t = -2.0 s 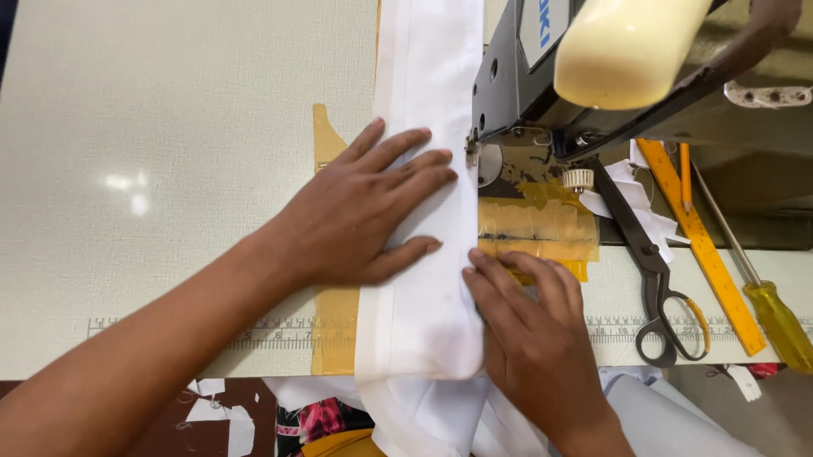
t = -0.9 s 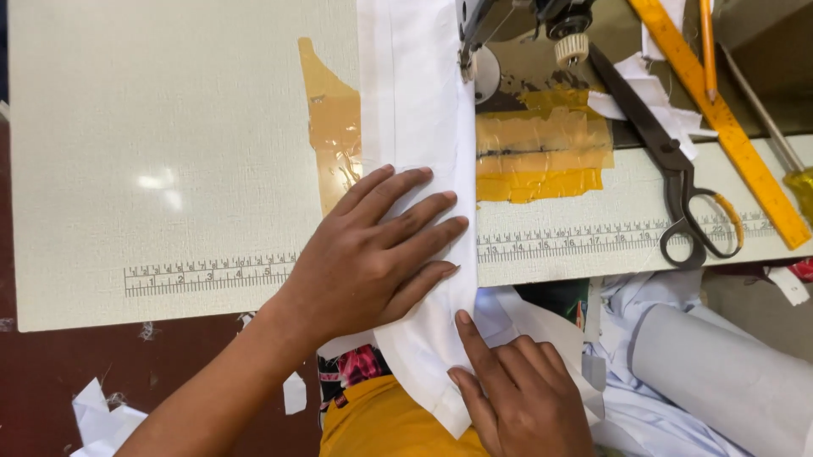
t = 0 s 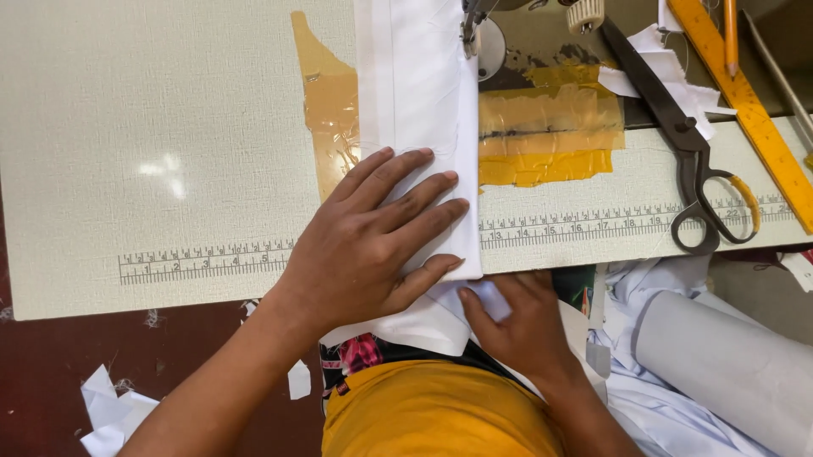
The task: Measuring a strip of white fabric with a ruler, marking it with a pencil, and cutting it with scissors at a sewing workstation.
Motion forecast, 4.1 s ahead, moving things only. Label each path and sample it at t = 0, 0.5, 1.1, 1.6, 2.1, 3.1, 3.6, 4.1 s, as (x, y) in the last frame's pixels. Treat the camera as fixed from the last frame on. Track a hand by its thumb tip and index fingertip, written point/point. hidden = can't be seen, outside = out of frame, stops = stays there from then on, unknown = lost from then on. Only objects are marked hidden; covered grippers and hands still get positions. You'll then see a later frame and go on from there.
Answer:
long white fabric strip: (426, 178) (429, 189) (428, 187) (431, 205) (413, 236) (431, 251) (424, 225) (417, 198)
left hand: (463, 257)/(464, 204) (468, 273)/(482, 201) (462, 264)/(465, 212) (459, 263)/(461, 214) (384, 374)/(361, 377) (466, 392)/(468, 358) (362, 254)/(350, 238) (445, 28)/outside
right hand: (466, 291)/(473, 272) (468, 329)/(518, 324) (479, 326)/(501, 302) (462, 361)/(490, 366) (434, 445)/(457, 416) (490, 391)/(489, 383) (483, 407)/(474, 401) (478, 390)/(468, 381)

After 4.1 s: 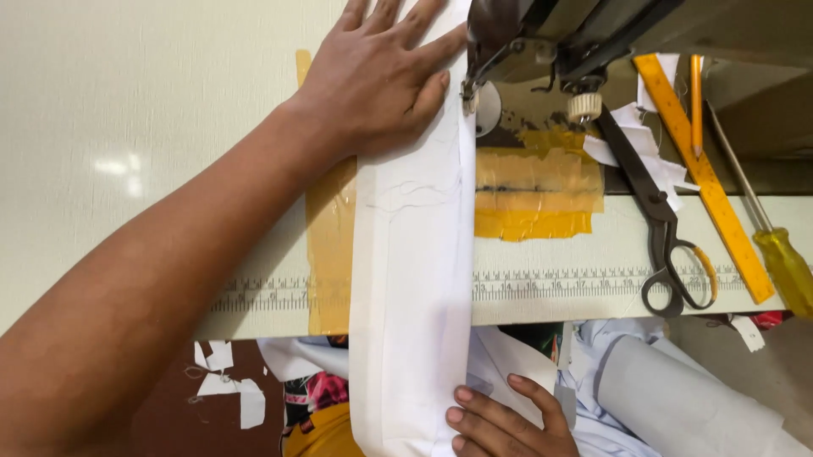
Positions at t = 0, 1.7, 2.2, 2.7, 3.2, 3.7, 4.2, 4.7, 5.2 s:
long white fabric strip: (413, 235) (415, 203) (416, 188) (419, 212) (423, 233) (426, 228) (420, 202) (421, 175) (423, 164)
right hand: (459, 433)/(450, 423) (484, 345)/(456, 325) (496, 325)/(466, 322) (515, 346)/(508, 309) (440, 397)/(471, 395) (497, 329)/(475, 302) (492, 334)/(471, 308) (499, 265)/(471, 244) (523, 270)/(506, 245)

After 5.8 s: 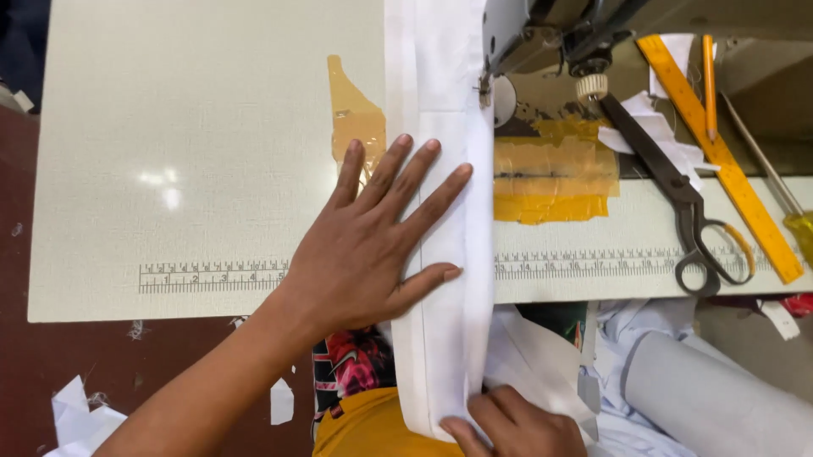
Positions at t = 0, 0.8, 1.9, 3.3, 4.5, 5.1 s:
long white fabric strip: (445, 222) (449, 227) (438, 179) (440, 183) (432, 217) (432, 182)
left hand: (461, 273)/(470, 175) (468, 249)/(478, 165) (463, 5)/outside (484, 185)/(492, 137) (462, 121)/(471, 72) (468, 7)/outside
right hand: (452, 417)/(475, 411) (489, 339)/(504, 306) (473, 273)/(479, 232) (494, 326)/(495, 313) (469, 343)/(483, 301) (508, 296)/(484, 245)

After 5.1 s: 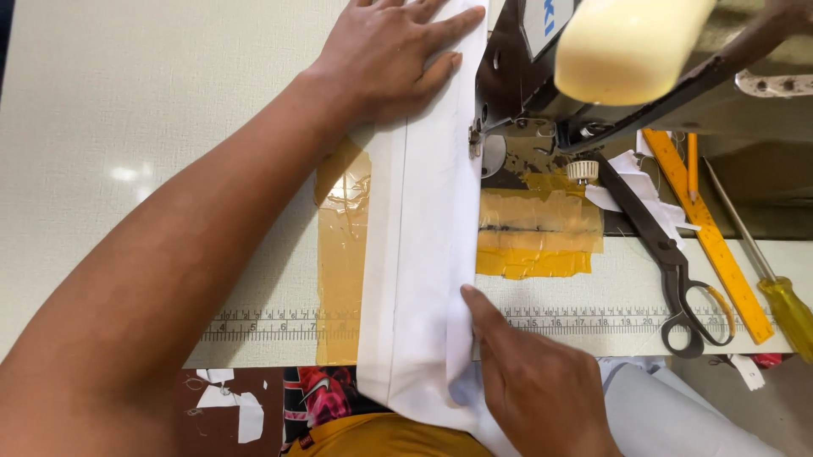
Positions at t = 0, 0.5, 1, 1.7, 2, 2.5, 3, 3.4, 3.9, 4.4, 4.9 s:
long white fabric strip: (422, 222) (426, 228) (423, 261) (423, 256) (422, 260) (423, 260) (423, 267) (426, 268) (425, 226) (424, 247) (424, 268)
left hand: (466, 54)/(484, 1) (447, 121)/(444, 81) (456, 324)/(466, 258) (457, 328)/(474, 261) (454, 321)/(464, 258) (451, 319)/(464, 256) (452, 322)/(464, 258) (453, 202)/(460, 146) (458, 89)/(483, 49) unknown
right hand: (494, 344)/(472, 292) (483, 386)/(487, 365) outside/(443, 451) (436, 406)/(473, 397) (432, 410)/(487, 408) (427, 415)/(475, 392) (449, 421)/(477, 389) (446, 412)/(473, 357) (464, 386)/(472, 322) (499, 368)/(494, 336) (432, 446)/(460, 455)

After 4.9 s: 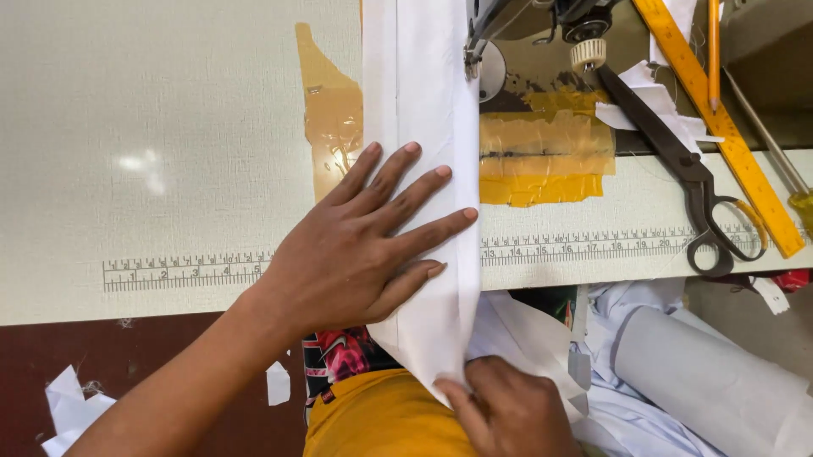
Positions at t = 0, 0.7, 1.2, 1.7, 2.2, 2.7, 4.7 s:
long white fabric strip: (426, 203) (423, 204) (426, 156) (425, 151) (424, 190) (427, 181) (424, 162)
left hand: (444, 273)/(478, 214) (450, 83)/(459, 14) outside unknown
right hand: (446, 381)/(474, 388) (500, 320)/(468, 292) (482, 267)/(466, 236) (505, 236)/(480, 202) (439, 377)/(452, 361) (454, 327)/(489, 324) (500, 276)/(470, 233)

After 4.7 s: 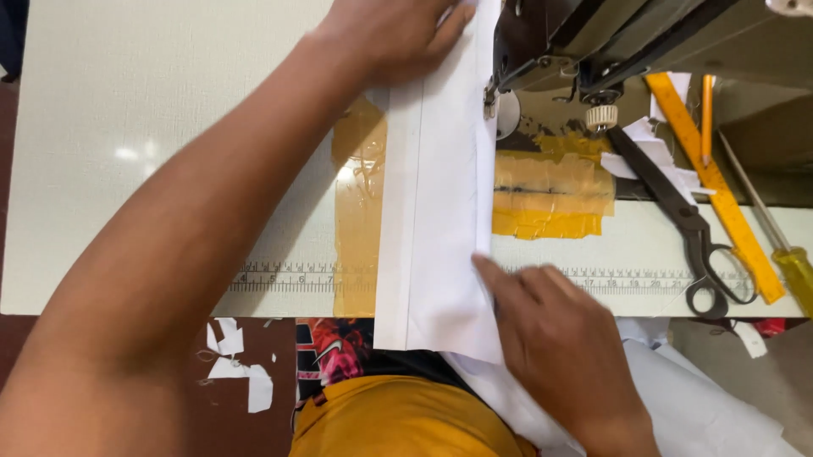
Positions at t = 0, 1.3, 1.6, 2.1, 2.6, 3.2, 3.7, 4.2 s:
long white fabric strip: (440, 190) (438, 207) (443, 193) (437, 186) (443, 144) (442, 161) (444, 160) (443, 144)
right hand: (503, 303)/(478, 260) (471, 351)/(496, 333) (479, 352)/(483, 315) (508, 341)/(482, 297) (500, 296)/(482, 249) (498, 318)/(494, 301) (506, 311)/(485, 272) (504, 307)/(481, 270)

